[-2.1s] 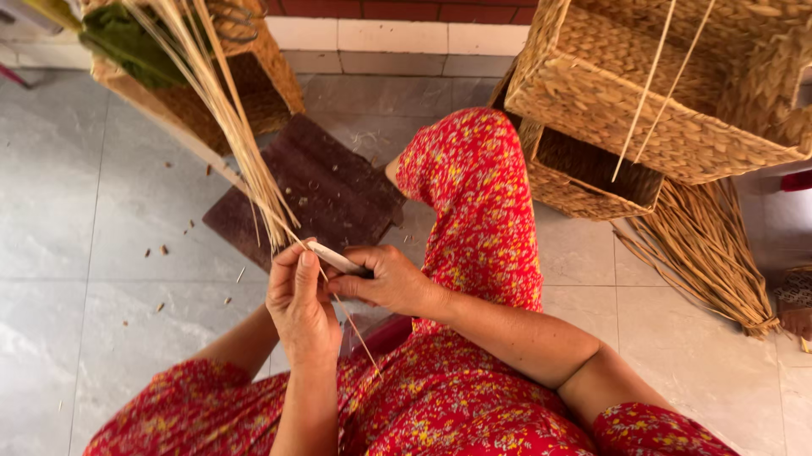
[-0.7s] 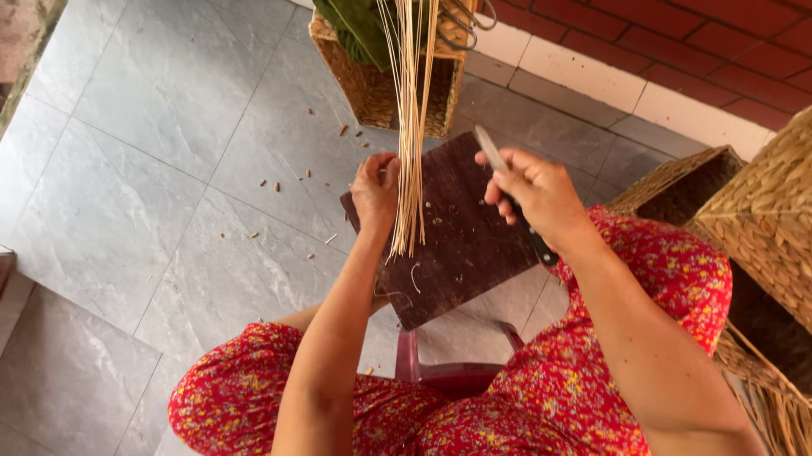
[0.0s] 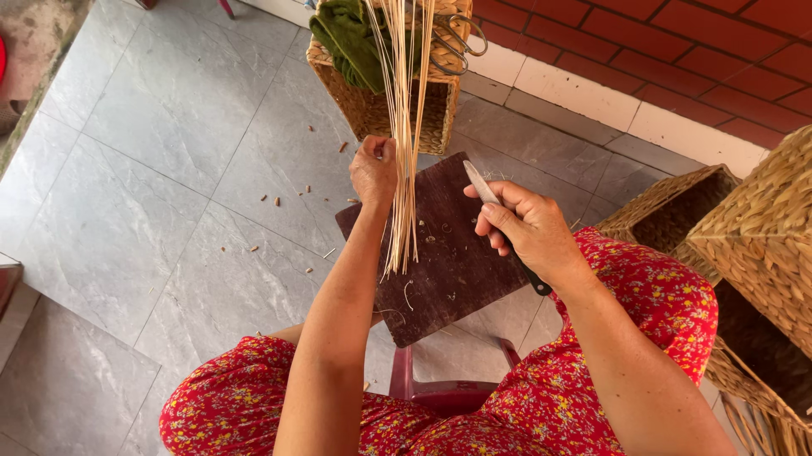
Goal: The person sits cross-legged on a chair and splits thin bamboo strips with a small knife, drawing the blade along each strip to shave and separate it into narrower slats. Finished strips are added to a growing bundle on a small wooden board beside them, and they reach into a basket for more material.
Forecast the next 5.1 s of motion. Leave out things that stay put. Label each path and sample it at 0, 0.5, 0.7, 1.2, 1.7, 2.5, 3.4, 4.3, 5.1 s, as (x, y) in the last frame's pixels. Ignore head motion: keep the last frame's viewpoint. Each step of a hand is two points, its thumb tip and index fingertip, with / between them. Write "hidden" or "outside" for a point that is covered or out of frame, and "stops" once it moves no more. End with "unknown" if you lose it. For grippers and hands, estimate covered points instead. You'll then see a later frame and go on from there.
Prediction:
small black-handled knife: (504, 227) (514, 252) (493, 293) (487, 305) (608, 241) (484, 269) (533, 245) (678, 200) (528, 267)
thin bamboo strip: hidden (369, 163) (408, 209) (454, 275) (432, 337) (503, 178) (519, 165) (501, 164) (532, 205)
left hand: (394, 124)/(389, 128) (371, 172)/(375, 172) (395, 254)/(400, 244) (424, 339)/(429, 331) (388, 376)/(392, 369) (441, 247)/(443, 245) (433, 244)/(433, 243) (428, 235)/(432, 235) (455, 259)/(452, 267)
right hand: (488, 206)/(470, 195) (491, 230)/(472, 214) (472, 277)/(450, 242) (464, 298)/(442, 275) (598, 212)/(582, 184) (460, 252)/(439, 223) (527, 233)/(520, 183) (684, 176)/(682, 123) (513, 248)/(490, 220)

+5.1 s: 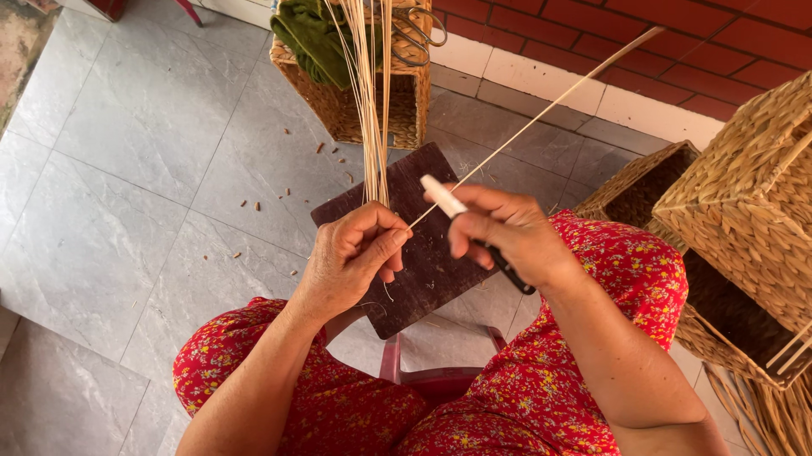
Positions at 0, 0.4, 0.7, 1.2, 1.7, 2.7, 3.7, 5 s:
small black-handled knife: (476, 234) (591, 160) (458, 268) (468, 229) (466, 230) (511, 208) (453, 245) (576, 181)
thin bamboo strip: (473, 174) (434, 149) (324, 151) (456, 169) (450, 177) (451, 188) (465, 177) (451, 192)
left hand: (403, 231)/(403, 240) (381, 210)/(385, 210) (351, 181)/(355, 173) (405, 222)/(415, 210) (393, 219)/(399, 211) (380, 237)/(385, 237) (398, 230)/(400, 224) (374, 236)/(377, 234)
right hand: (459, 217)/(438, 192) (596, 128)/(585, 91) (442, 255)/(417, 234) (461, 209)/(451, 166) (450, 216)/(439, 172) (503, 186)/(492, 149) (436, 235)/(420, 197) (575, 157)/(564, 124)

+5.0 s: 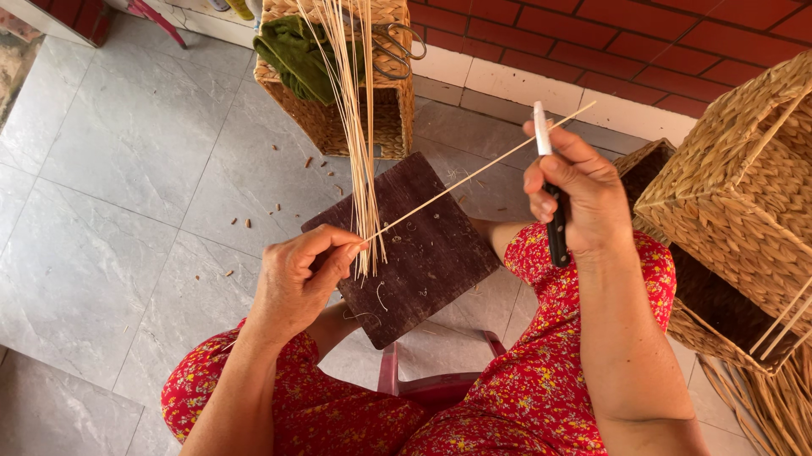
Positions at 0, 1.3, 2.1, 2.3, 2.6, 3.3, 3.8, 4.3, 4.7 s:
small black-handled knife: (549, 184) (466, 242) (488, 231) (548, 199) (636, 166) (470, 241) (589, 175) (437, 260) (492, 221)
thin bamboo strip: (431, 200) (444, 176) (458, 191) (460, 198) (449, 196) (456, 194) (414, 206) (459, 183) (420, 211)
left hand: (359, 246)/(362, 245) (409, 226)/(414, 223) (404, 244)/(405, 236) (393, 247)/(396, 238) (375, 245)/(378, 237) (398, 241)/(397, 235) (364, 237)/(363, 233) (394, 233)/(388, 228) (379, 236)/(377, 235)
right hand: (546, 161)/(534, 130) (459, 224)/(447, 184) (476, 212)/(461, 182) (547, 174)/(535, 140) (650, 133)/(649, 97) (454, 225)/(438, 196) (595, 143)/(587, 110) (419, 248)/(401, 212) (480, 200)/(466, 170)

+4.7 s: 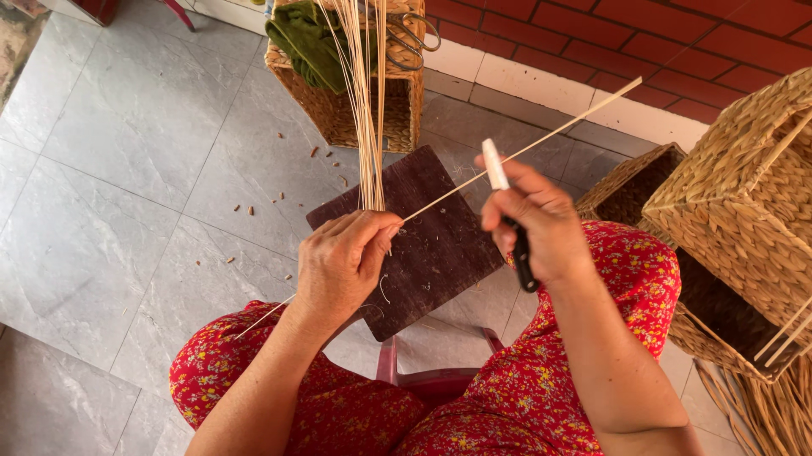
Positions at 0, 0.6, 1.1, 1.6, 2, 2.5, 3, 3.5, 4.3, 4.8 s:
small black-handled knife: (509, 215) (523, 215) (461, 247) (493, 226) (462, 251) (464, 246) (459, 254) (486, 231) (610, 183) (488, 230)
thin bamboo strip: (438, 201) (459, 169) (470, 187) (464, 192) (479, 182) (473, 184) (479, 185) (460, 202) (439, 186) (449, 209)
left hand: (396, 226)/(393, 224) (404, 221)/(408, 220) (412, 231)/(404, 229) (409, 234)/(410, 236) (414, 237)/(414, 236) (417, 238)/(411, 235) (420, 234)/(417, 225) (410, 239)/(413, 229) (382, 229)/(388, 227) (400, 243)/(404, 237)
right hand: (499, 193)/(485, 163) (515, 199)/(517, 147) (445, 234)/(431, 202) (478, 211)/(465, 182) (447, 239)/(431, 207) (454, 229)/(437, 208) (446, 242)/(432, 211) (478, 213)/(461, 192) (614, 161)/(610, 127) (479, 212)/(462, 189)

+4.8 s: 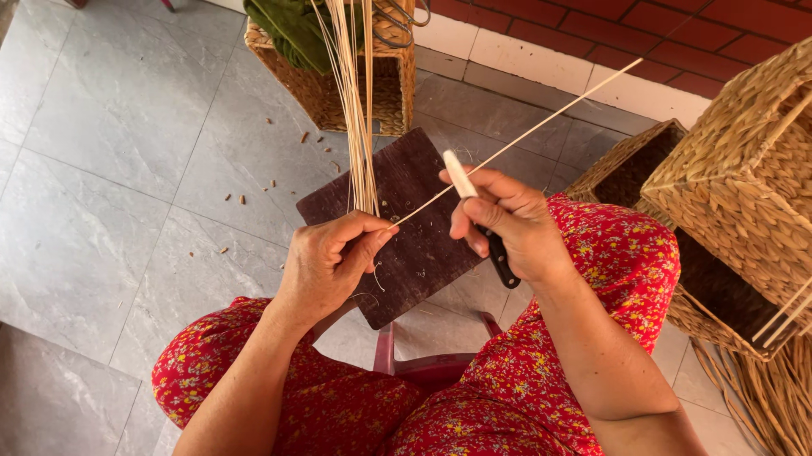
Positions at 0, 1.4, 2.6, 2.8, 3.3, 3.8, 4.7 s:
small black-handled knife: (480, 218) (516, 204) (479, 219) (491, 213) (612, 155) (471, 227) (466, 233)
thin bamboo strip: (438, 196) (399, 220) (400, 220) (394, 227) (367, 212) (404, 224) (403, 225)
left hand: (387, 233)/(391, 227) (376, 230)/(388, 223) (392, 230)/(387, 225) (384, 236)/(386, 242) (356, 226)/(360, 234) (391, 232)/(395, 244) (391, 235)/(393, 249)
right hand: (470, 199)/(452, 175) (510, 185)/(495, 145) (468, 204)/(453, 169) (479, 196)/(459, 170) (617, 125)/(607, 88) (455, 210)/(434, 187) (453, 218)/(432, 185)

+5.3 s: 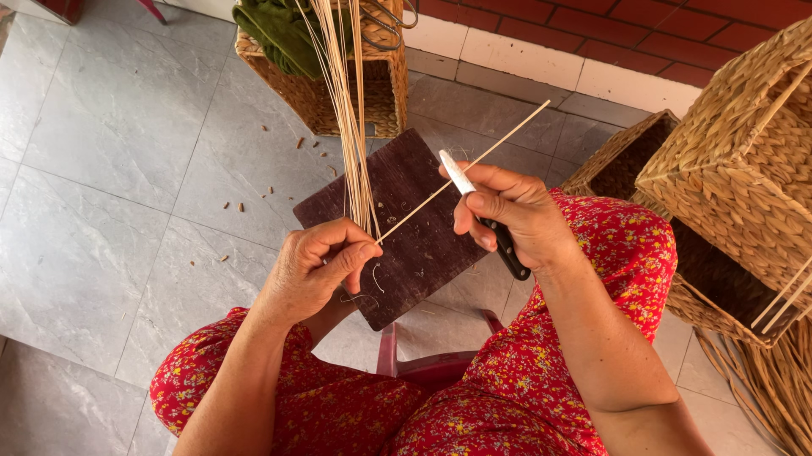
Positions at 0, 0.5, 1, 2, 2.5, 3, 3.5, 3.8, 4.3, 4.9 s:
small black-handled knife: (482, 214) (497, 203) (519, 191) (472, 219) (571, 162) (406, 285) (455, 226) (467, 222) (611, 154) (484, 218)
thin bamboo strip: (383, 237) (383, 235) (385, 237) (393, 222) (321, 176) (276, 186) (412, 189) (438, 184) (407, 173) (434, 198)
left hand: (370, 246)/(373, 257) (368, 243)/(370, 256) (371, 246)/(371, 258) (382, 229)/(389, 236) (314, 192)/(322, 184) (268, 190)/(269, 178) (381, 227)/(374, 208) (392, 226)/(388, 216) (342, 232)/(342, 225) (374, 243)/(384, 239)
right hand: (472, 196)/(450, 173) (491, 181)/(469, 158) (513, 170)/(494, 145) (455, 205)/(439, 168) (582, 128)/(573, 94) (390, 282)/(367, 234) (442, 206)/(427, 177) (453, 202)/(437, 170) (623, 124)/(624, 82) (469, 200)/(448, 175)

